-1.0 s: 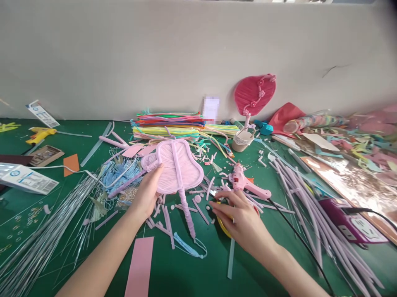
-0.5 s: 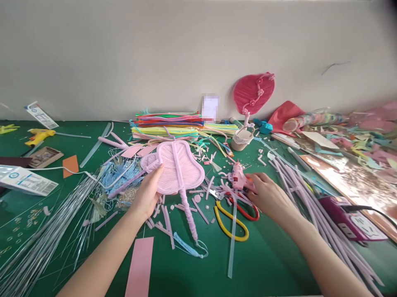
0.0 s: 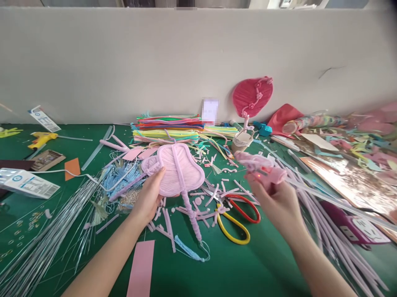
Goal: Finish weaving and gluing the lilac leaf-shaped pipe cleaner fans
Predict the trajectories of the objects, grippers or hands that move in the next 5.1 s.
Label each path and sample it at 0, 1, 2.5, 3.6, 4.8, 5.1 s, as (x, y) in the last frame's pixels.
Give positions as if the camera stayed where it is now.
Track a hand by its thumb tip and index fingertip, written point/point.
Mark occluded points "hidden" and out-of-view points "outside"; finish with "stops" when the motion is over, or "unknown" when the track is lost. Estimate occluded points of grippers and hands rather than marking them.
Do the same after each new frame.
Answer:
pink hot glue gun: (262, 168) (220, 198) (220, 198) (245, 178) (262, 184) (262, 184)
left hand: (168, 170)/(173, 166) (169, 169)/(174, 165) (169, 169)/(175, 166) (157, 166)/(163, 164) (158, 165)/(165, 163) (160, 166)/(168, 164)
right hand: (250, 178)/(253, 187) (215, 206)/(221, 211) (217, 208)/(220, 212) (242, 186)/(241, 181) (214, 206)/(210, 207) (213, 201)/(211, 204)

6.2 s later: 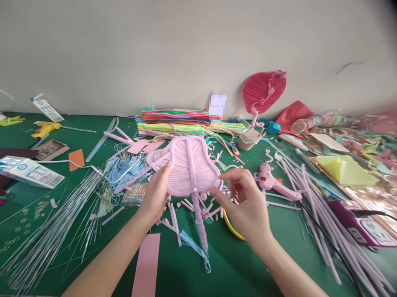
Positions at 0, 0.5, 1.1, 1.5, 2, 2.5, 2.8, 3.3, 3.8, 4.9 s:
left hand: (175, 162)/(182, 159) (170, 161)/(176, 157) (169, 161)/(176, 157) (170, 161)/(176, 157) (172, 162)/(178, 157) (165, 160)/(172, 155) (164, 160)/(172, 157) (165, 159)/(172, 156) (165, 162)/(170, 158) (171, 162)/(177, 156)
right hand: (213, 187)/(220, 179) (196, 191)/(192, 188) (196, 197)/(194, 188) (203, 188)/(197, 189) (202, 185)/(198, 190) (250, 183)/(241, 191) (227, 195)/(227, 215) (212, 198)/(216, 216) (207, 193)/(202, 190) (207, 192)/(201, 187)

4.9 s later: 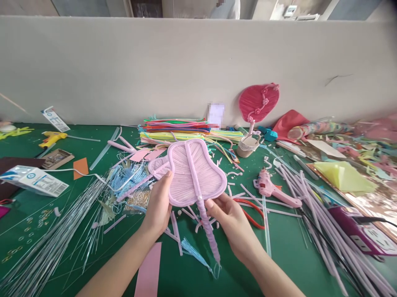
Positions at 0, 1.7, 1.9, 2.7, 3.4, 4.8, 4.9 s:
lilac pipe cleaner fan with blue tassel: (195, 177) hidden (162, 182) (170, 175) (171, 173) (194, 174) (194, 181)
right hand: (207, 199)/(202, 194) (220, 159)/(218, 162) (215, 183)/(214, 182) (222, 204)/(230, 213) (216, 212)/(226, 227) (203, 205)/(193, 214) (207, 213)/(199, 225)

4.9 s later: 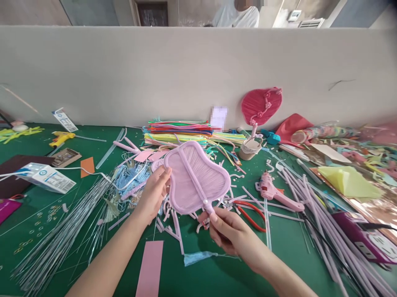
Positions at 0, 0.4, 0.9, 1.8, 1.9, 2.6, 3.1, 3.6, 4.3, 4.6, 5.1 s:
lilac pipe cleaner fan with blue tassel: (197, 181) (194, 202) (194, 198) (193, 204) (192, 204) (185, 188) (187, 184) (189, 186) (189, 185) (189, 185) (184, 195)
left hand: (171, 168)/(175, 172) (172, 170)/(172, 172) (155, 161)/(178, 164) (178, 174)/(178, 178) (177, 174)/(180, 174) (178, 176)/(183, 174) (167, 165)/(180, 167) (178, 172)/(182, 173) (180, 182)/(185, 176) (182, 177)/(188, 175) (175, 171)/(179, 169)
right hand: (209, 212)/(200, 224) (213, 232)/(206, 245) (228, 226)/(222, 223) (204, 234)/(208, 246) (202, 235)/(204, 246) (187, 230)/(185, 234) (190, 232)/(192, 238) (197, 222)/(195, 224) (203, 219)/(211, 222) (205, 218)/(209, 222) (198, 227)/(190, 239)

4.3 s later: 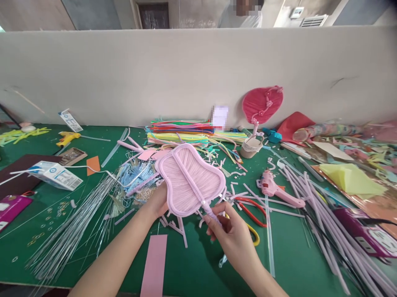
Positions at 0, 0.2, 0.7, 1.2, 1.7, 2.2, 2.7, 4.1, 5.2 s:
lilac pipe cleaner fan with blue tassel: (191, 181) (191, 182) (187, 191) (188, 199) (165, 181) (157, 168) (163, 164) (167, 166) (149, 167)
left hand: (183, 178)/(187, 173) (185, 173)/(191, 172) (178, 168)/(182, 167) (183, 172)/(184, 168) (165, 160)/(168, 159) (162, 146)/(160, 145) (167, 139)/(164, 145) (184, 167)/(183, 150) (174, 152)/(167, 143)
right hand: (205, 214)/(213, 217) (207, 213)/(211, 217) (201, 221)/(193, 233) (215, 212)/(213, 215) (220, 216)/(228, 227) (233, 221)/(242, 235) (244, 219)/(250, 244) (254, 221)/(260, 250) (285, 194)/(286, 197)

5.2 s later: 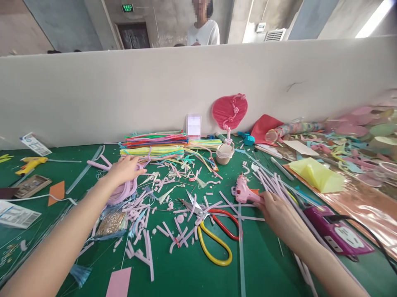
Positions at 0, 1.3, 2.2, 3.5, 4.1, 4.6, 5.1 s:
lilac pipe cleaner fan with blue tassel: (121, 187) (112, 186) stops
pink hot glue gun: (248, 194) (258, 177) (260, 176) (243, 170) stops
scissors with red and yellow handles: (212, 227) (212, 227) (212, 227) (212, 227) (212, 227) (212, 227) (212, 215)
pink paper strip: (119, 283) (119, 283) (119, 283) (119, 283) (119, 283) (119, 283) (145, 227)
lilac pipe cleaner offcuts: (164, 233) (164, 233) (164, 233) (164, 233) (164, 233) (164, 233) (180, 207)
left hand: (147, 168)/(141, 159) (143, 191)/(146, 188) (142, 192)/(145, 188) (144, 194)/(148, 193) (147, 194)/(151, 190) outside/(179, 289) (183, 254)/(193, 221)
right hand: (257, 200)/(260, 203) (259, 192)/(254, 199) (270, 181)/(255, 189) (231, 165)/(230, 161) unknown

